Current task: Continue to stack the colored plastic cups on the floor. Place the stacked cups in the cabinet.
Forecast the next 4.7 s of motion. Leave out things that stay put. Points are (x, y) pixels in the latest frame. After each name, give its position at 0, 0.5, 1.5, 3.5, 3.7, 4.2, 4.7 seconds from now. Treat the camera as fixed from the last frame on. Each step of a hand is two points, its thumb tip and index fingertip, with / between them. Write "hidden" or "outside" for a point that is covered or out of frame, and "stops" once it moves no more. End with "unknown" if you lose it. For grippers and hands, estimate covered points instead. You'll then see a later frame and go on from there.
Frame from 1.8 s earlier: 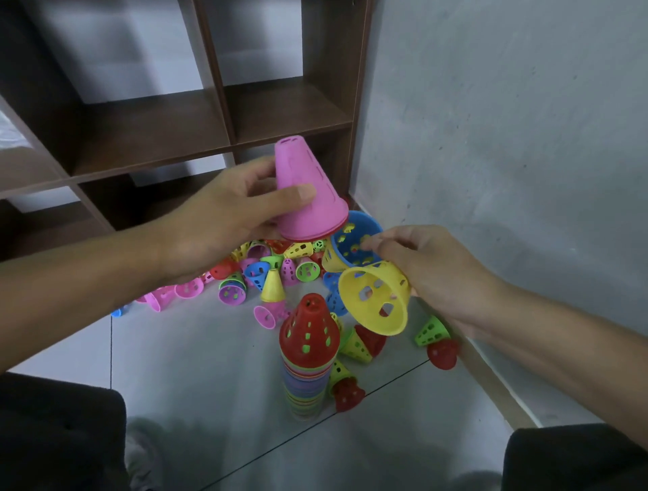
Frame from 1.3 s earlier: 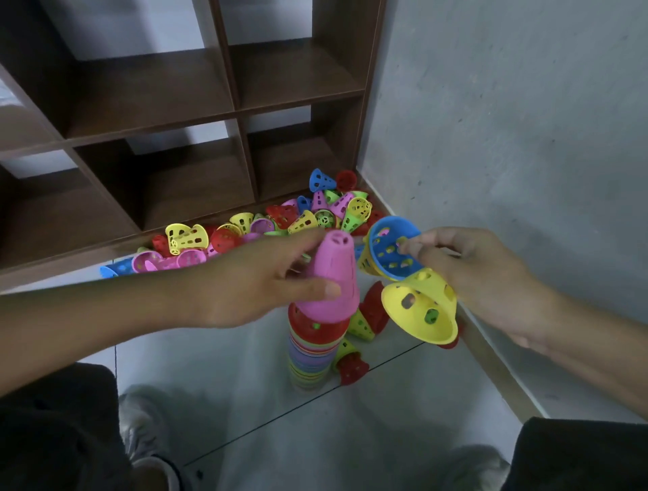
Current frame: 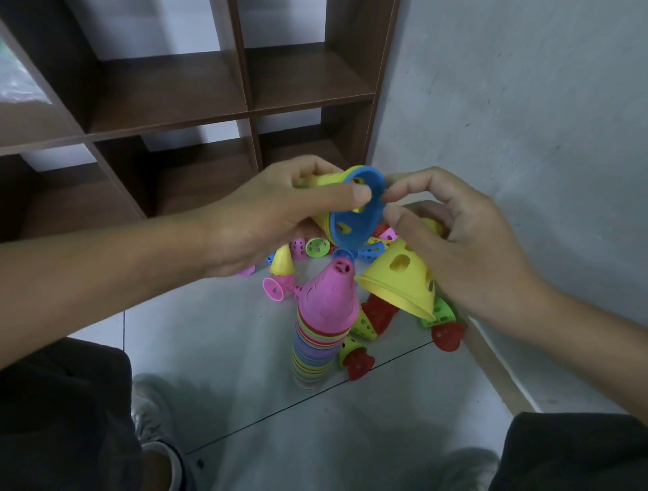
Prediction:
nested yellow and blue cups: (344, 206) (344, 265) (324, 308) hidden hidden hidden hidden
yellow perforated cup: (403, 275) (423, 253) (329, 278) (129, 261) (78, 246) outside outside
tall stack of multicolored cups: (318, 342) (318, 342) (318, 342) (221, 327) (179, 315) (60, 280) outside
left hand: (365, 200)/(357, 189) (349, 327)/(375, 203) (308, 326)/(318, 225) (174, 281)/(157, 263) (128, 259)/(113, 252) (16, 224)/outside outside
right hand: (386, 210)/(384, 203) (423, 183)/(427, 178) (303, 227)/(305, 200) (290, 328)/(294, 347) (260, 323)/(262, 340) (152, 305)/(147, 323) (84, 270)/(71, 278)

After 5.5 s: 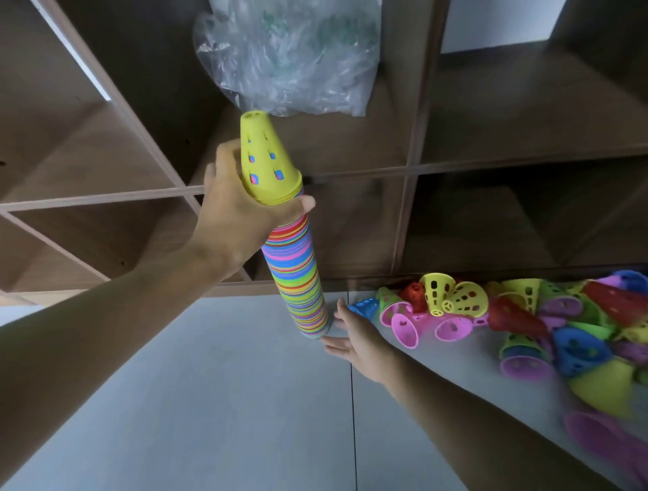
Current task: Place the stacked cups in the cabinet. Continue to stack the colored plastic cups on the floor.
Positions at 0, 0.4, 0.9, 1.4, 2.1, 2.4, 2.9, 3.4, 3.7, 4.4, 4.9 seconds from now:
yellow perforated cup: (267, 162) (302, 176) hidden hidden hidden hidden hidden hidden hidden hidden hidden
tall stack of multicolored cups: (291, 258) (320, 321) stops
left hand: (314, 200)/(264, 152) (415, 191)/(315, 76) outside outside outside outside outside outside outside outside outside
right hand: (339, 300)/(334, 308) (468, 332)/(451, 336) outside outside outside outside outside outside outside outside outside

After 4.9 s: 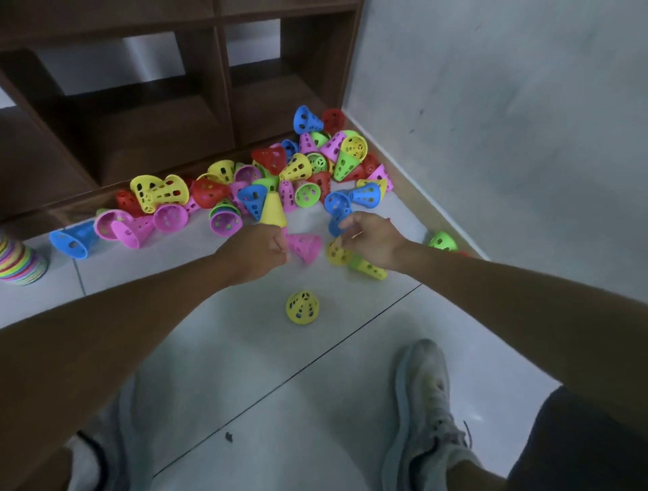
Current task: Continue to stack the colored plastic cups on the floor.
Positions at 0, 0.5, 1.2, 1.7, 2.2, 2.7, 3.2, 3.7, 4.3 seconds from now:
pink perforated cup: (305, 247) (305, 247) (305, 253) (299, 270) (307, 296) (329, 298) (317, 301) hidden hidden
nested yellow and green cups: (367, 266) (367, 266) (361, 267) (360, 277) (348, 293) (369, 293) (330, 301) stops
left hand: (286, 258)/(282, 257) (317, 229)/(315, 221) (309, 269)/(311, 236) (309, 297)/(309, 254) (304, 311)/(303, 284) (330, 314)/(327, 289) (293, 303)/(295, 292) (328, 255)/(326, 246) (344, 252)/(341, 239)
right hand: (345, 242)/(341, 231) (373, 237)/(371, 228) (357, 277)/(361, 256) (348, 290)/(358, 263) (334, 296)/(356, 269) (349, 301)/(367, 273) (331, 309)/(331, 288) (356, 267)/(364, 254) (378, 265)/(380, 236)

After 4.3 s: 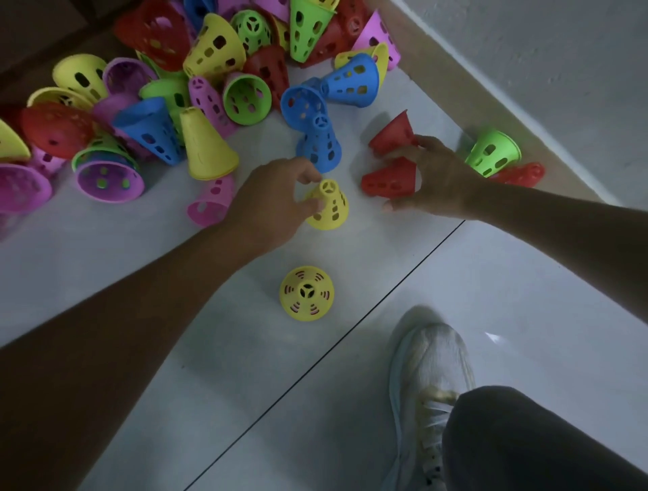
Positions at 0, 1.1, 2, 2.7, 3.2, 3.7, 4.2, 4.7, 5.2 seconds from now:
yellow perforated cup: (327, 206) (300, 293) (309, 331) hidden hidden hidden hidden hidden hidden
red perforated cup: (391, 179) (394, 227) (300, 291) (309, 315) (309, 315) hidden hidden hidden hidden
red perforated cup: (393, 135) (416, 186) (416, 215) (347, 251) (266, 270) (308, 291) stops
green perforated cup: (492, 153) (492, 153) (492, 153) (492, 153) (492, 153) (492, 153) (485, 159) (432, 151) (362, 194)
red perforated cup: (520, 175) (520, 175) (520, 175) (520, 175) (520, 175) (520, 175) (498, 184) (444, 191) (383, 244)
pink perforated cup: (212, 201) (212, 201) (212, 201) (212, 201) (212, 201) (212, 201) (212, 201) (232, 198) (227, 238)
left hand: (323, 201)/(316, 177) (295, 294)/(284, 274) (304, 289)/(290, 263) (349, 296)/(339, 255) (293, 306)/(259, 252) (316, 310)/(305, 267) (310, 221)/(304, 202) (255, 213)/(236, 174) (262, 255)/(239, 227)
right hand: (384, 209)/(384, 155) (367, 249)/(390, 219) (365, 299)/(363, 261) (322, 358)/(313, 310) (357, 328)/(342, 291) (438, 252)/(446, 221) (476, 191)/(507, 146) (440, 193)/(441, 162) (376, 239)/(378, 201)

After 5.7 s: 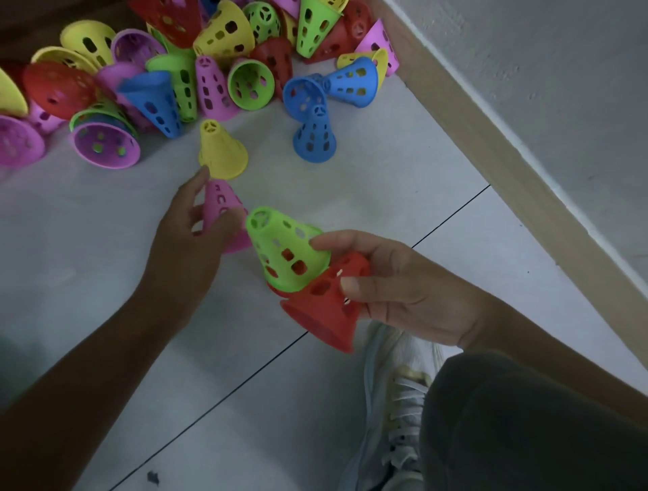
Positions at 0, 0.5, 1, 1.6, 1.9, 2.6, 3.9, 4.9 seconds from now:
green perforated cup: (287, 248) (292, 279) hidden hidden hidden hidden hidden hidden
red perforated cup: (328, 304) (321, 314) (330, 315) (327, 262) (298, 265) (293, 273) stops
pink perforated cup: (225, 215) (231, 224) (288, 258) (280, 272) hidden hidden hidden hidden
yellow plastic cup: (221, 151) (221, 151) (221, 151) (221, 151) (221, 151) (221, 151) (230, 152) (258, 192)
blue perforated cup: (315, 135) (315, 135) (315, 135) (315, 135) (315, 135) (315, 135) (326, 133) (354, 214)
blue perforated cup: (352, 83) (352, 83) (352, 83) (352, 83) (352, 83) (352, 83) (308, 92) (345, 170)
blue perforated cup: (304, 97) (304, 97) (304, 97) (304, 97) (304, 97) (304, 97) (307, 115) (339, 192)
left hand: (242, 209)/(217, 165) (237, 223)/(229, 195) (304, 272)/(283, 226) (266, 285)/(261, 251) (242, 275)/(239, 248) (235, 167)/(222, 140) (238, 143)/(225, 133) (268, 216)/(249, 180)
right hand: (339, 289)/(312, 247) (320, 308)/(306, 276) (324, 310)/(317, 275) (314, 262)/(330, 210) (279, 281)/(284, 221) (315, 159)/(332, 117) (311, 136)/(320, 98) (339, 208)/(354, 173)

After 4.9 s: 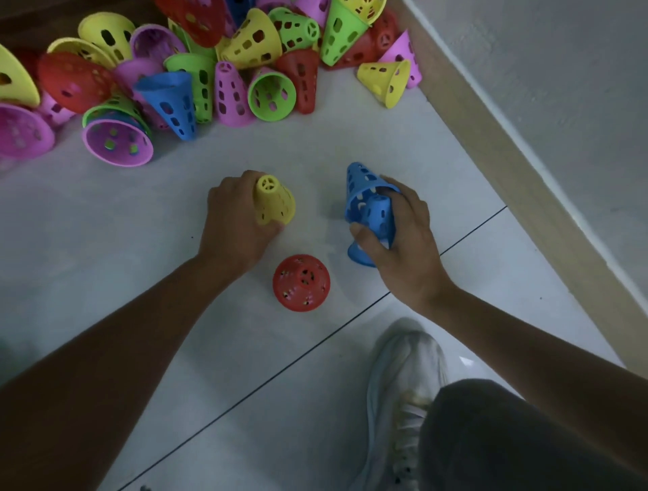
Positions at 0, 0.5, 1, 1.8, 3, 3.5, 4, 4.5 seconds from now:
yellow plastic cup: (272, 200) (248, 211) (294, 273) (293, 304) hidden hidden hidden hidden
blue perforated cup: (372, 231) (387, 267) (391, 278) (320, 291) hidden (305, 332) (305, 332) hidden
blue perforated cup: (364, 184) (379, 207) (389, 210) (310, 193) (303, 294) hidden hidden hidden
blue perforated cup: (357, 208) (372, 238) (381, 245) (299, 241) (367, 257) (325, 265) (308, 259) (304, 295)
left hand: (281, 225)/(264, 187) (275, 237)/(242, 208) (320, 320)/(293, 258) (282, 321)/(257, 268) (311, 317)/(293, 272) (334, 288)/(308, 241) (311, 290)/(291, 237) (315, 317)/(299, 267)
right hand: (357, 224)/(374, 188) (367, 252)/(390, 210) (378, 251)/(399, 215) (298, 266)/(328, 201) (392, 220)/(393, 219) (415, 186)/(366, 205) (386, 189)/(354, 202) (371, 233)/(360, 236)

